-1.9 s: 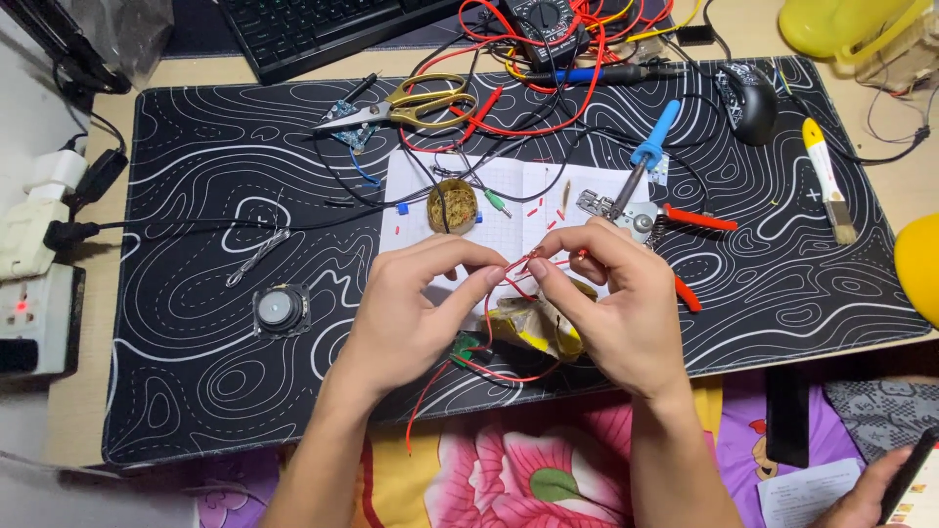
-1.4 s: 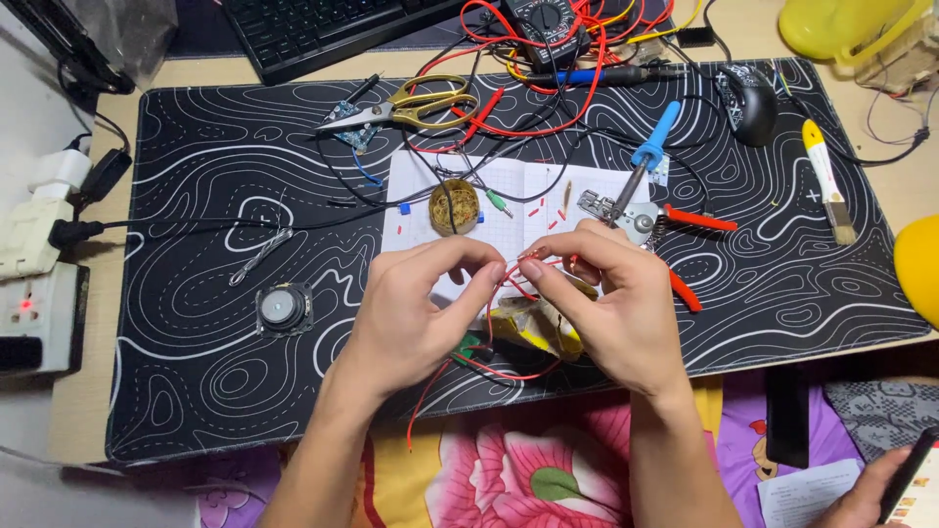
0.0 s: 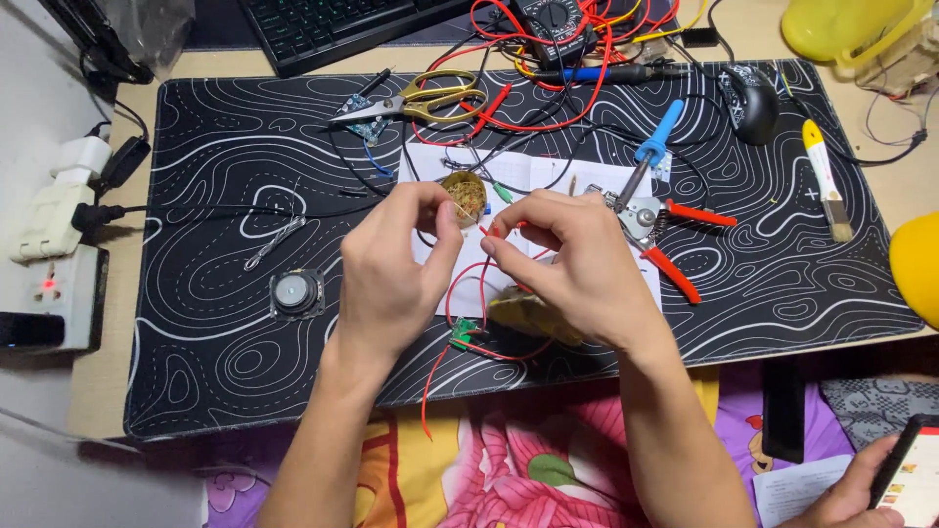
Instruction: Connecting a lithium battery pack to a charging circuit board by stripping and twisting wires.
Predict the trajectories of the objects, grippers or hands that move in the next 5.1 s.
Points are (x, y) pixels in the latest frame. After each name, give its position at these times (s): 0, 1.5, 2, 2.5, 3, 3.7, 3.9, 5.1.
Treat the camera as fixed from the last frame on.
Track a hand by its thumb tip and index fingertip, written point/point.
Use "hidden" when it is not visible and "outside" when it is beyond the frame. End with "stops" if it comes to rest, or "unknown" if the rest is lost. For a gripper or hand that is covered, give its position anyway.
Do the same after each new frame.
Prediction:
yellow cardboard-wrapped battery pack: (528, 314) (528, 314) (528, 314) (528, 314) (528, 314) (528, 314) (528, 314) (533, 275)
green circuit board with red wires: (464, 333) (440, 326) (473, 334) (496, 322) (485, 327) (446, 409) (445, 410) (421, 373)
black charging board with red wires: hidden (557, 232) (579, 237) (607, 235) (612, 238) (620, 243) (616, 273) (574, 233)
left hand: (449, 209)/(449, 210) (495, 298)/(496, 294) (496, 377)/(508, 367) (543, 393)/(550, 368) (499, 392)/(503, 391) (444, 397)/(446, 395) (474, 388)/(478, 380) (519, 341)/(519, 341)
right hand: (483, 245)/(496, 245) (523, 283)/(521, 259) (672, 325)/(655, 305) (662, 335)/(668, 315) (531, 236)/(531, 238) (626, 234)/(628, 244) (664, 290)/(657, 277) (540, 318)/(570, 288)

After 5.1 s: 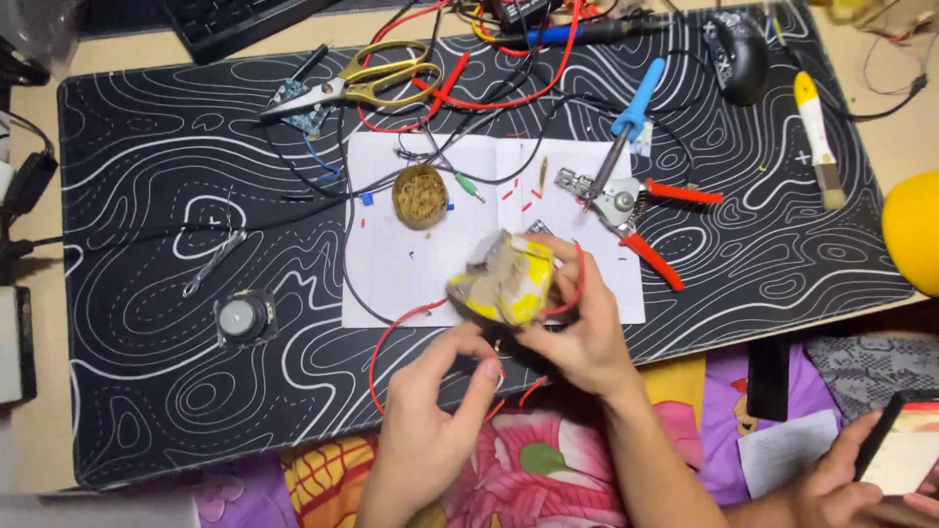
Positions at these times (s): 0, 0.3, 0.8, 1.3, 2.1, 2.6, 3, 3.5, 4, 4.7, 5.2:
yellow cardboard-wrapped battery pack: (505, 280) (501, 248) stops
green circuit board with red wires: (384, 411) (379, 399) (401, 404) (469, 399) (428, 411) (461, 394) (401, 402) (415, 408) (425, 401) (441, 400) (442, 395)
black charging board with red wires: (538, 230) (538, 230) (538, 230) (538, 230) (538, 230) (545, 253) (547, 253) (548, 258) (546, 258) (570, 258) (580, 262)
left hand: (489, 365)/(490, 363) (476, 316)/(479, 316) (518, 308)/(523, 314) (488, 325)/(488, 327) (478, 320)/(466, 316) (496, 327)/(501, 314) (533, 340)/(540, 333) (540, 339)/(548, 345) (546, 342)/(552, 343) (553, 340)/(560, 336) (542, 335)/(544, 335)
right hand: (515, 327)/(544, 294) (540, 285)/(565, 297) (581, 295)/(555, 283) (557, 315)/(547, 295) (499, 355)/(497, 343) (508, 350)/(506, 342) (549, 329)/(545, 323) (559, 334)/(553, 319) (579, 321)/(594, 357) (575, 346)/(572, 326) (576, 349)/(552, 325)

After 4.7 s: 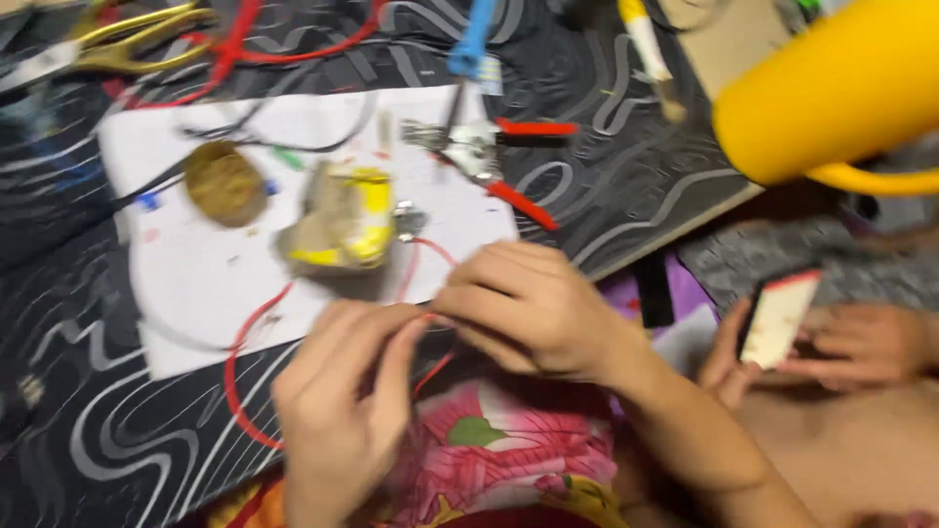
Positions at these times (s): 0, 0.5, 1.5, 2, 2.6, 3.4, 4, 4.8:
green circuit board with red wires: (282, 444) (287, 435) (271, 445) (268, 453) (254, 447) (265, 416) (349, 375) (348, 385)
black charging board with red wires: (409, 221) (426, 223) (384, 229) (383, 231) (382, 233) (384, 233) (404, 226) (415, 226)
left hand: (417, 325)/(425, 317) (405, 322)/(410, 320) (414, 328)/(421, 324) (409, 330)/(416, 326) (390, 324)/(396, 322) (420, 341)/(397, 361) (398, 339)/(399, 318) (399, 336)/(403, 336)
right hand: (446, 323)/(439, 301) (447, 327)/(415, 306) (460, 330)/(434, 308) (468, 262)/(492, 315) (467, 288)/(477, 316) (441, 354)/(429, 345) (446, 392)/(427, 370) (445, 351)/(433, 331)

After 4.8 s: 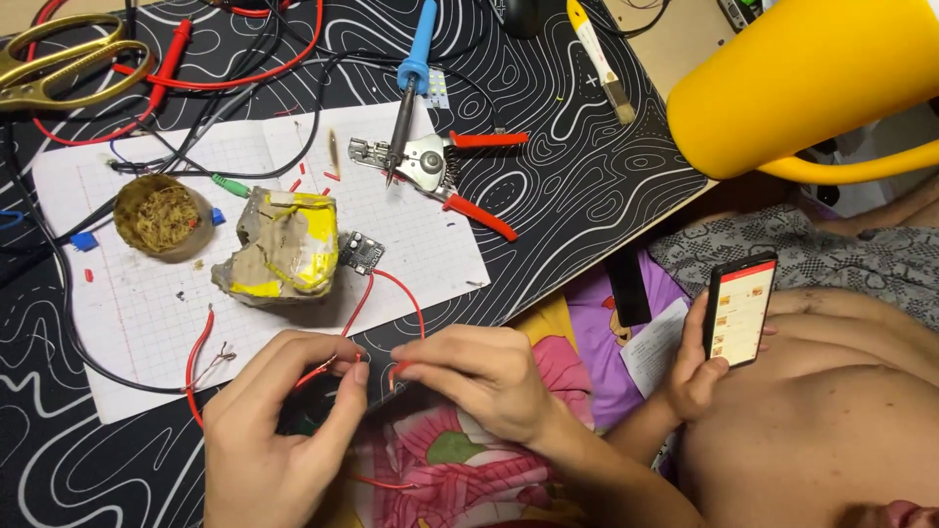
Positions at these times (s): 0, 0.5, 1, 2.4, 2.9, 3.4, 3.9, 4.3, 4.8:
green circuit board with red wires: (305, 419) (297, 421) (303, 426) (226, 450) stops
black charging board with red wires: (361, 252) (381, 253) (374, 258) (364, 260) stops
left hand: (357, 364)/(361, 363) (354, 360)/(360, 357) (356, 365)/(362, 362) (368, 366)/(366, 363) (375, 366)/(374, 370) (375, 371)/(377, 376) (377, 377)/(379, 374) (372, 376)/(372, 376) (368, 376)/(372, 376)
right hand: (407, 375)/(395, 355) (375, 369)/(364, 350) (365, 376)/(356, 363) (395, 354)/(374, 341) (399, 348)/(392, 334) (399, 348)/(384, 337) (395, 358)/(375, 352) (399, 363)/(403, 360) (409, 373)/(387, 351)

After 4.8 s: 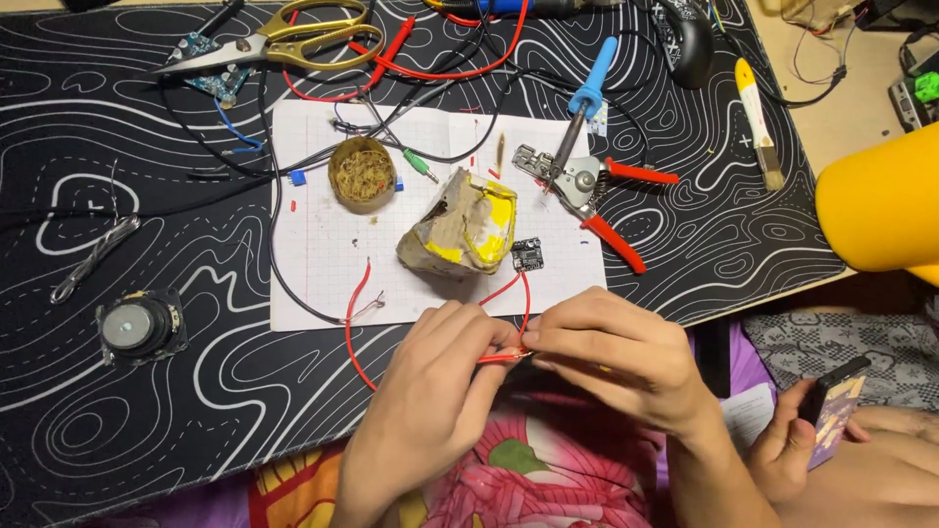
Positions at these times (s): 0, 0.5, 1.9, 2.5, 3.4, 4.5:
green circuit board with red wires: (377, 390) (378, 394) (372, 398) (432, 382) (437, 388) (418, 395)
left hand: (503, 358)/(508, 359) (503, 366)/(509, 364) (499, 366)/(509, 356) (492, 345)/(504, 334) (398, 303)/(400, 309) (389, 292)/(392, 283)
right hand: (546, 366)/(531, 340) (555, 313)/(569, 343) (534, 354)/(537, 346) (533, 332)/(531, 337) (567, 373)/(565, 374) (562, 373)/(558, 371)

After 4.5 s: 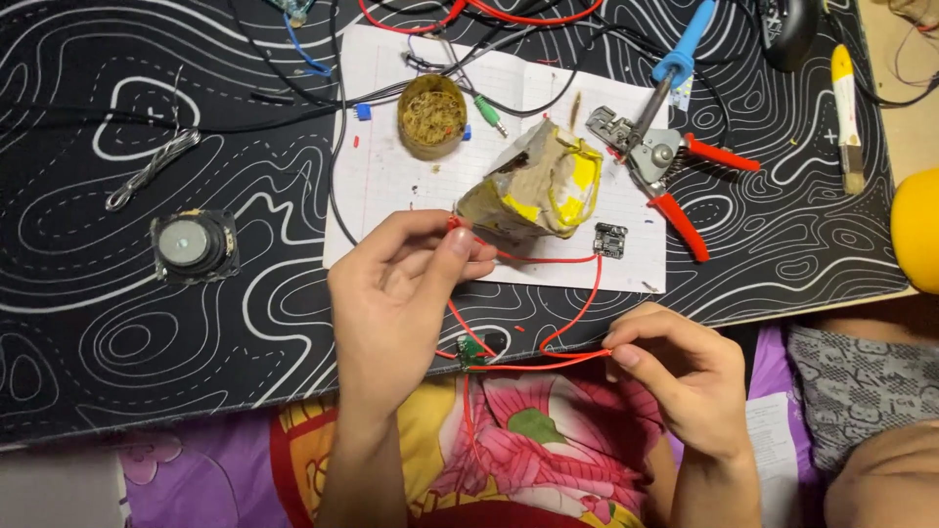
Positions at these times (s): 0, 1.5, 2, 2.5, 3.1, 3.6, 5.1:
black charging board with red wires: (609, 239) (596, 251) (594, 261) (608, 250) (610, 248) (606, 233) (606, 224)
left hand: (463, 239)/(464, 231) (475, 251)/(473, 241) (454, 274)/(459, 240) (338, 308)/(343, 310) (575, 376)/(565, 345) (570, 364)/(560, 344) (407, 276)/(384, 308)
right hand: (616, 350)/(612, 347) (627, 341)/(619, 340) (626, 336)/(621, 330) (623, 334)/(619, 331) (617, 365)/(607, 325) (591, 338)/(588, 339) (618, 275)/(626, 263)

